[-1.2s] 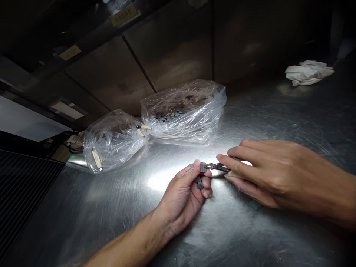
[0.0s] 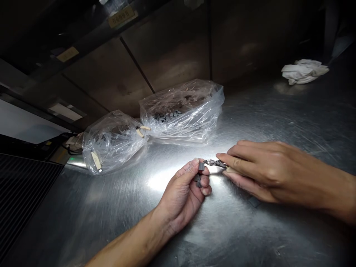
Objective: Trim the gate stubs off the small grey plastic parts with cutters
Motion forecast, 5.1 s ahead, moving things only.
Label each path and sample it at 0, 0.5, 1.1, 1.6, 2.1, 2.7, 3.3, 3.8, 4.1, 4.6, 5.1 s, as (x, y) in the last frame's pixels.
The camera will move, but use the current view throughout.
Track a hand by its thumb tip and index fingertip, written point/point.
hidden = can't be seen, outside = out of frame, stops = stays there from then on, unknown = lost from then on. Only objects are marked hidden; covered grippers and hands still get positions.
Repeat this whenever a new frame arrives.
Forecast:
side cutters with cream handles: (221, 165) (220, 170) (218, 167) (217, 168) (217, 168) (222, 170) (221, 172) (222, 172) (221, 172) stops
right hand: (229, 169)/(220, 164) (227, 173)/(215, 164) (225, 170)/(216, 163) (224, 171)/(217, 166) (225, 173)/(218, 169) (229, 174)/(221, 167) (228, 175)/(220, 168) (228, 174)/(224, 171) (229, 175)/(222, 171) (227, 175)/(220, 170) (227, 175)/(222, 173)

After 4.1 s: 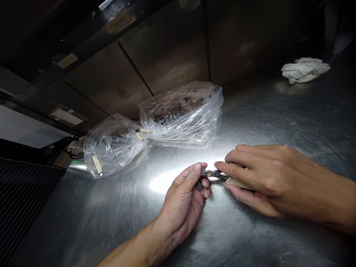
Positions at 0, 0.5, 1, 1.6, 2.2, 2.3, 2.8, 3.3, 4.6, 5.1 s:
side cutters with cream handles: (221, 176) (220, 176) (219, 175) (219, 176) (224, 172) (223, 174) (222, 174) (222, 175) (221, 175) (226, 163)
left hand: (207, 166)/(206, 166) (203, 164)/(204, 167) (202, 163)/(203, 167) (201, 164)/(203, 166) (200, 162)/(203, 166) (200, 161)/(203, 166) (201, 162)/(203, 166) (200, 161)/(203, 166) (202, 162)/(204, 167) (202, 163)/(204, 169)
right hand: (229, 179)/(223, 174) (228, 179)/(220, 174) (227, 179)/(222, 177) (225, 182)/(221, 179) (229, 176)/(220, 169) (229, 178)/(220, 171) (229, 177)/(221, 172) (228, 179)/(220, 175) (228, 180)/(219, 175) (231, 166)/(220, 158)

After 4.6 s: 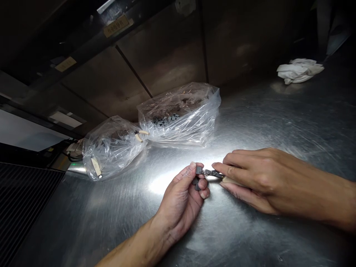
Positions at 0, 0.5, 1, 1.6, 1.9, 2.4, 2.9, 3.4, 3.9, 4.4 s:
side cutters with cream handles: (219, 176) (224, 163) (223, 159) (224, 167) (224, 169) (224, 163) (231, 152) (232, 149) (224, 148) (229, 147)
pair of small grey plastic parts: (199, 174) (199, 175) (219, 206) (199, 175) (198, 175) (198, 179) (197, 181) (197, 181) hidden hidden
left hand: (200, 162)/(202, 167) (200, 164)/(202, 170) (210, 195)/(219, 208) (199, 164)/(202, 170) (201, 163)/(202, 169) (201, 167)/(204, 166) (197, 169)/(203, 165) (197, 174)/(204, 164) (206, 170)/(199, 169) (182, 80)/(177, 87)
right hand: (226, 180)/(217, 175) (228, 167)/(218, 158) (230, 164)/(220, 156) (228, 170)/(224, 166) (227, 172)/(221, 167) (227, 168)/(219, 154) (231, 155)/(228, 149) (230, 151)/(228, 142) (230, 157)/(223, 147) (225, 159)/(228, 147)

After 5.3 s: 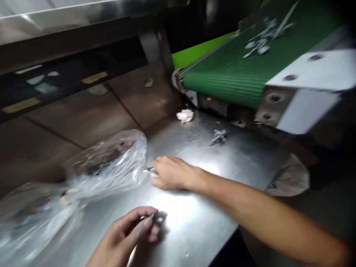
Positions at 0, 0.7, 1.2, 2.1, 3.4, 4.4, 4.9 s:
side cutters with cream handles: (152, 171) (145, 202) (142, 204) (140, 206) (139, 208) stops
small square grey plastic part: (156, 217) (122, 217) stops
left hand: (158, 214)/(162, 216) (124, 216)/(134, 212) (123, 215)/(136, 206) (123, 214)/(135, 206) (124, 214)/(134, 208) (119, 214)/(128, 214) (119, 212)/(130, 215)
right hand: (153, 178)/(157, 172) (146, 205)/(141, 199) (144, 207)/(141, 200) (142, 209)/(143, 204) (143, 210)/(137, 205) stops

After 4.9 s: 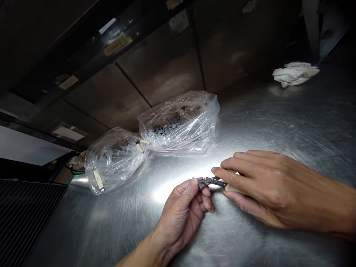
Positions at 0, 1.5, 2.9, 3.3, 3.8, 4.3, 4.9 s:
left hand: (200, 178)/(208, 184) (203, 180)/(206, 192) (203, 180)/(210, 192) (202, 179)/(209, 192) (204, 181)/(210, 194) stops
right hand: (228, 187)/(214, 177) (231, 192)/(229, 191) (234, 190)/(227, 186) (235, 190)/(234, 192) (236, 194)/(220, 186) (234, 194)/(229, 193) (234, 195)/(226, 192)

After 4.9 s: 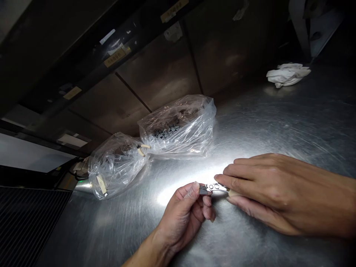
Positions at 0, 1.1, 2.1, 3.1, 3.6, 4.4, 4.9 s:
side cutters with cream handles: (221, 188) (221, 189) (222, 176) (225, 178) (225, 177) (219, 181) (215, 183)
small square grey plastic part: (203, 190) (203, 191) (204, 191) (211, 195) (211, 194) (199, 183) (200, 183)
left hand: (201, 183)/(208, 198) (200, 183)/(207, 197) (201, 185)/(212, 195) (209, 193)/(216, 190) (215, 198)/(214, 187) (204, 183)/(200, 178) (208, 185)/(203, 181)
right hand: (231, 196)/(224, 192) (233, 196)/(222, 193) (228, 183)/(228, 188) (229, 184)/(228, 184) (230, 182)/(228, 182) (227, 186)/(216, 177) (224, 189)/(214, 178)

